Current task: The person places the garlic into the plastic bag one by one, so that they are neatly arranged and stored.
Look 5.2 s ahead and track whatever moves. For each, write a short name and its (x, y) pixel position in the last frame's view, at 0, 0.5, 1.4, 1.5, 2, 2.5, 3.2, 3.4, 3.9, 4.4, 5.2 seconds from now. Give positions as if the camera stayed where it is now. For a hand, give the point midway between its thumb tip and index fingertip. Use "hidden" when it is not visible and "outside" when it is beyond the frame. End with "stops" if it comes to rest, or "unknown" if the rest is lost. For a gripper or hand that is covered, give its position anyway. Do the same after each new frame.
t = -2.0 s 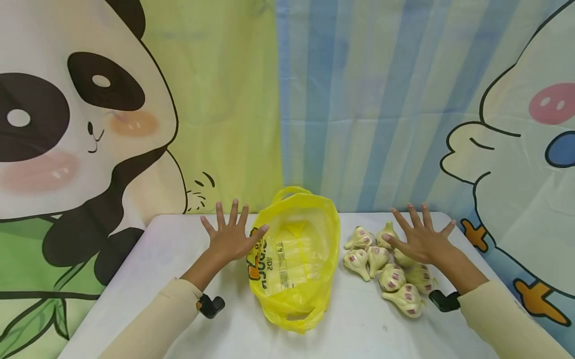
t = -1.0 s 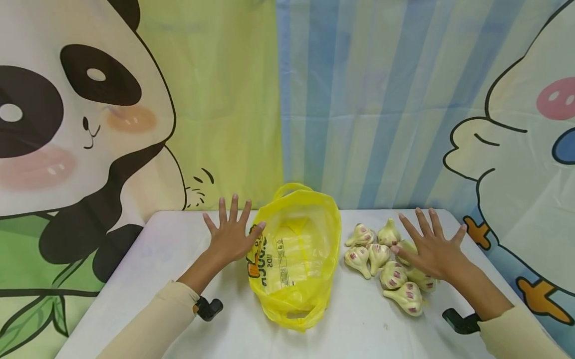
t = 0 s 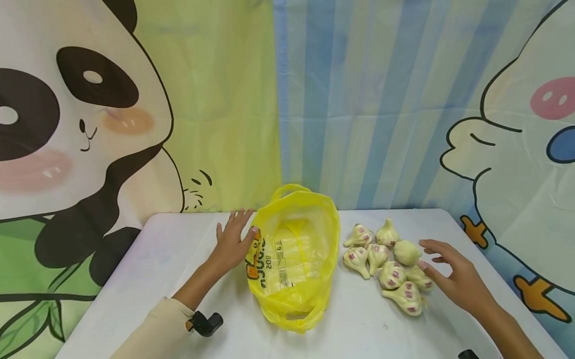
garlic bulb with purple marks: (407, 298) (407, 298) (407, 298) (407, 298) (405, 297) (408, 296) (407, 297) (408, 296) (409, 296) (411, 294) (404, 283)
left hand: (252, 219) (248, 223) (246, 224) (246, 224) (250, 229) (258, 231) stops
right hand: (418, 255) (418, 276) (409, 290) (408, 290) (406, 292) (407, 291) (408, 292) (408, 292) (409, 292) (411, 290) (407, 281)

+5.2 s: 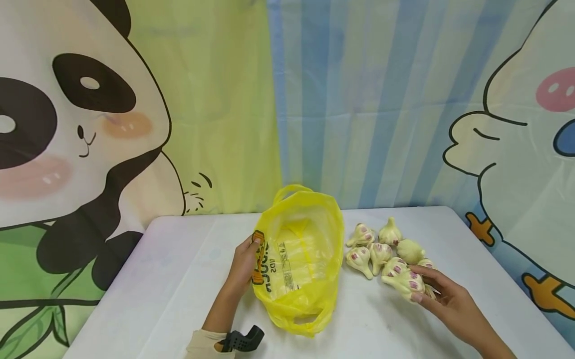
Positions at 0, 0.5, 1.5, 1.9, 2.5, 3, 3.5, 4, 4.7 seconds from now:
garlic bulb with purple marks: (407, 283) (396, 264) (360, 226) (350, 219) (321, 208) (310, 208) (292, 209) (293, 222) (300, 236)
right hand: (410, 281) (399, 262) (361, 223) (349, 217) (317, 206) (305, 204) (284, 206) (284, 220) (291, 232)

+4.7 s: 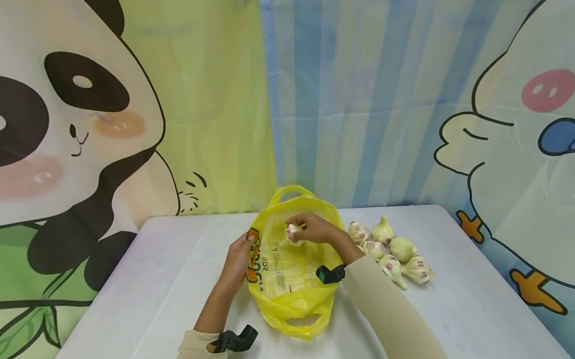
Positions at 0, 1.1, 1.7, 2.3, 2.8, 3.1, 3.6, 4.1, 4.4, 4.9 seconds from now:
garlic bulb with purple marks: (294, 234) (297, 244) stops
right hand: (285, 230) (291, 239) (290, 241) (291, 230) (297, 229) (303, 226) (322, 224) (334, 221) (342, 219) (348, 227)

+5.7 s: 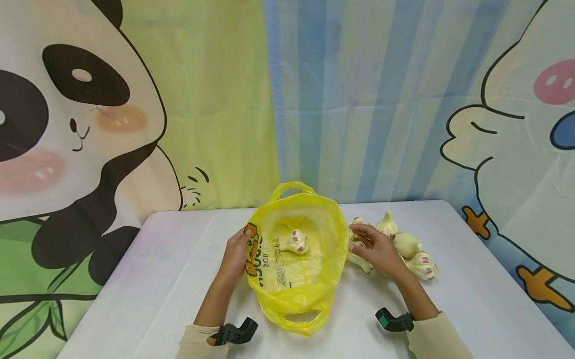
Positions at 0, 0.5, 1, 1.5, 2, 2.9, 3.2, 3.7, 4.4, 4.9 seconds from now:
garlic bulb with purple marks: (356, 255) (354, 257) (354, 257) (354, 253) (357, 246) (364, 234) (369, 227) (366, 219) (346, 210) (331, 200)
right hand: (349, 237) (341, 248) (341, 255) (346, 250) (349, 242) (359, 230) (362, 223) (359, 214) (342, 207) (328, 197)

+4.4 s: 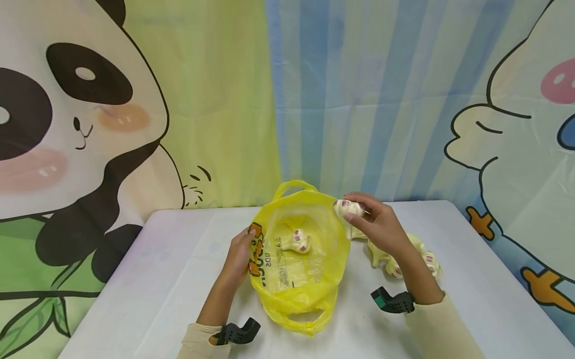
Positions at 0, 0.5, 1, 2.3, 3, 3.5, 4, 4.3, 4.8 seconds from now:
garlic bulb with purple marks: (348, 210) (333, 200) (320, 207) (306, 212) (301, 222) (306, 274) stops
right hand: (344, 207) (329, 196) (314, 205) (297, 212) (294, 219) (294, 215) (295, 212) (296, 211) (299, 210)

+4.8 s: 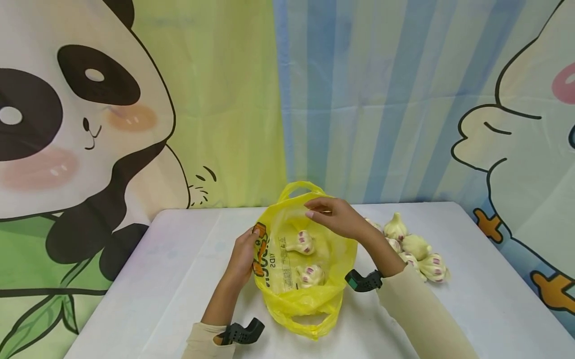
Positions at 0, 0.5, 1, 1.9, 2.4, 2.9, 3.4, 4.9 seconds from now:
right hand: (304, 211) (308, 212) (324, 225) (353, 241) (366, 248) (391, 255) (407, 250) (401, 254)

